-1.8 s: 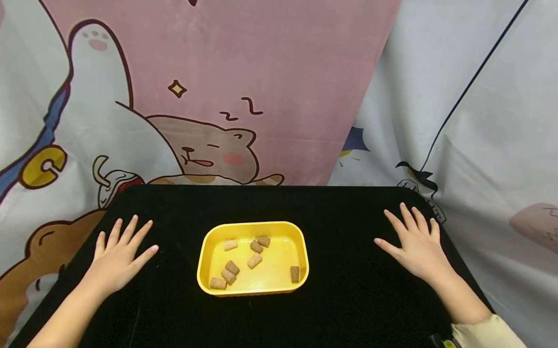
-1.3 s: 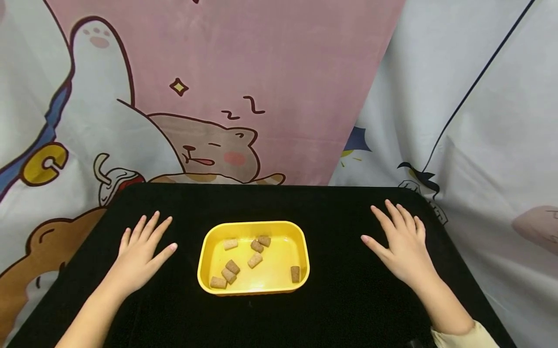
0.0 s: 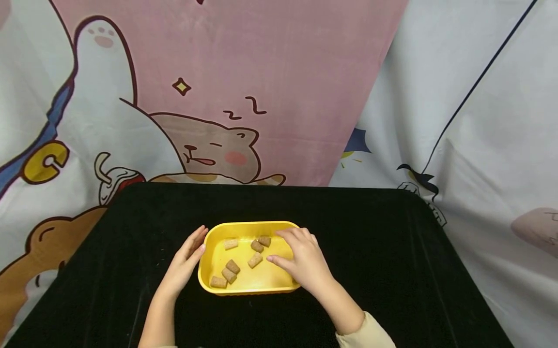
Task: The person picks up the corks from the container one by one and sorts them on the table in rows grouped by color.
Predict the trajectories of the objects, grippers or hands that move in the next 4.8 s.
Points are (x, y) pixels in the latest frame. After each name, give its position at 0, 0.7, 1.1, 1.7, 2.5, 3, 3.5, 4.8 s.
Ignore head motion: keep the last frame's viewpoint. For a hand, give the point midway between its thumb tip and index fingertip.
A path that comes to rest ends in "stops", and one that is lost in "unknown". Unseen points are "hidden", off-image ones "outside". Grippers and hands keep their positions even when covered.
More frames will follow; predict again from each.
light tan cork: (255, 260) (255, 260) (255, 260) (255, 261) (255, 264) (260, 252) (286, 237) (326, 236)
right hand: (277, 246) (261, 257) (261, 257) (263, 259) (263, 262) (271, 252) (299, 237) (334, 229)

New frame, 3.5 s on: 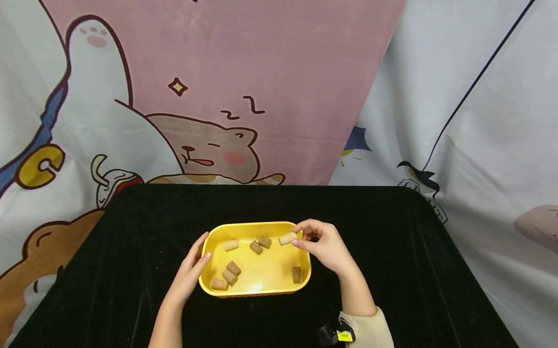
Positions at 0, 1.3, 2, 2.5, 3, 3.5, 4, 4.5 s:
light tan cork: (287, 239) (327, 236) (321, 241) stops
right hand: (300, 238) (334, 228) (326, 235) (325, 233) (328, 226) (310, 224) (272, 244) (243, 263)

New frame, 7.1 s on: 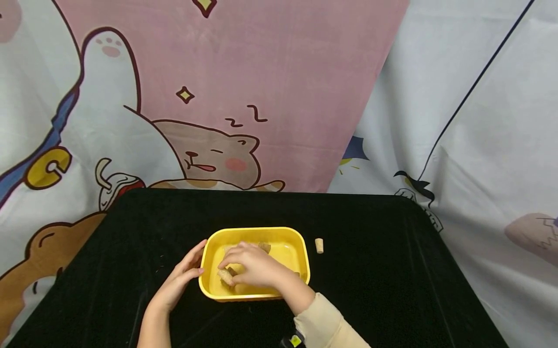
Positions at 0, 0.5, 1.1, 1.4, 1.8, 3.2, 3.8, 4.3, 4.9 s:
light tan cork: (227, 277) (238, 265) (277, 250) (301, 238) (323, 233) (333, 245) stops
right hand: (229, 277) (243, 266) (283, 251) (308, 240) (332, 234) (341, 245) (341, 243) (334, 233) (291, 234)

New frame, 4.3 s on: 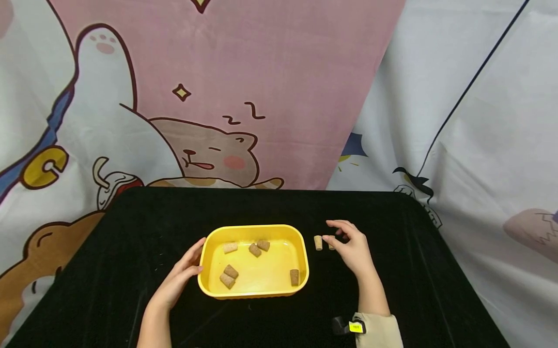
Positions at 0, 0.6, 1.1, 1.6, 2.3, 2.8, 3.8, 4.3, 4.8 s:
light tan cork: (229, 247) (229, 247) (229, 247) (229, 247) (229, 247) (227, 249) (222, 264) (221, 263) (224, 253)
right hand: (332, 230) (290, 231) (253, 242) (240, 243) (235, 248) (236, 249) (230, 264) (230, 263) (231, 255)

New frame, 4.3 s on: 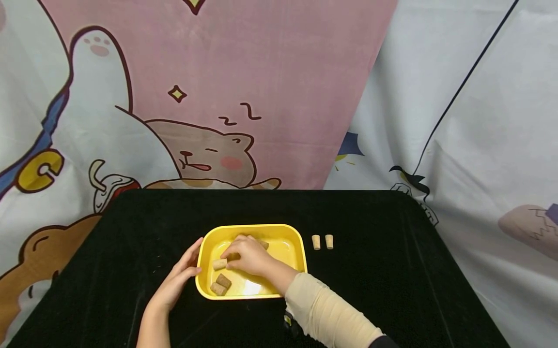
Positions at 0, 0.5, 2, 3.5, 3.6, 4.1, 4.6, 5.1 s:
light tan cork: (220, 264) (222, 254) (275, 224) (345, 237) (344, 238) (343, 241) stops
right hand: (229, 263) (230, 256) (286, 228) (355, 243) (355, 244) (352, 246) stops

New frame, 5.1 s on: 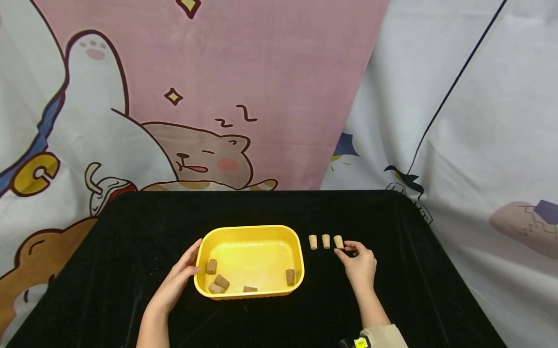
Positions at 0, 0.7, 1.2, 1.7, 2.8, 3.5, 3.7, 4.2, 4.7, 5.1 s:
tan cork: (216, 289) (216, 289) (216, 289) (216, 289) (216, 289) (216, 290) (217, 289) (218, 284) (219, 280) (226, 273)
right hand: (348, 247) (322, 240) (270, 255) (240, 273) (221, 289) (219, 292) (219, 292) (219, 286) (220, 281) (229, 275)

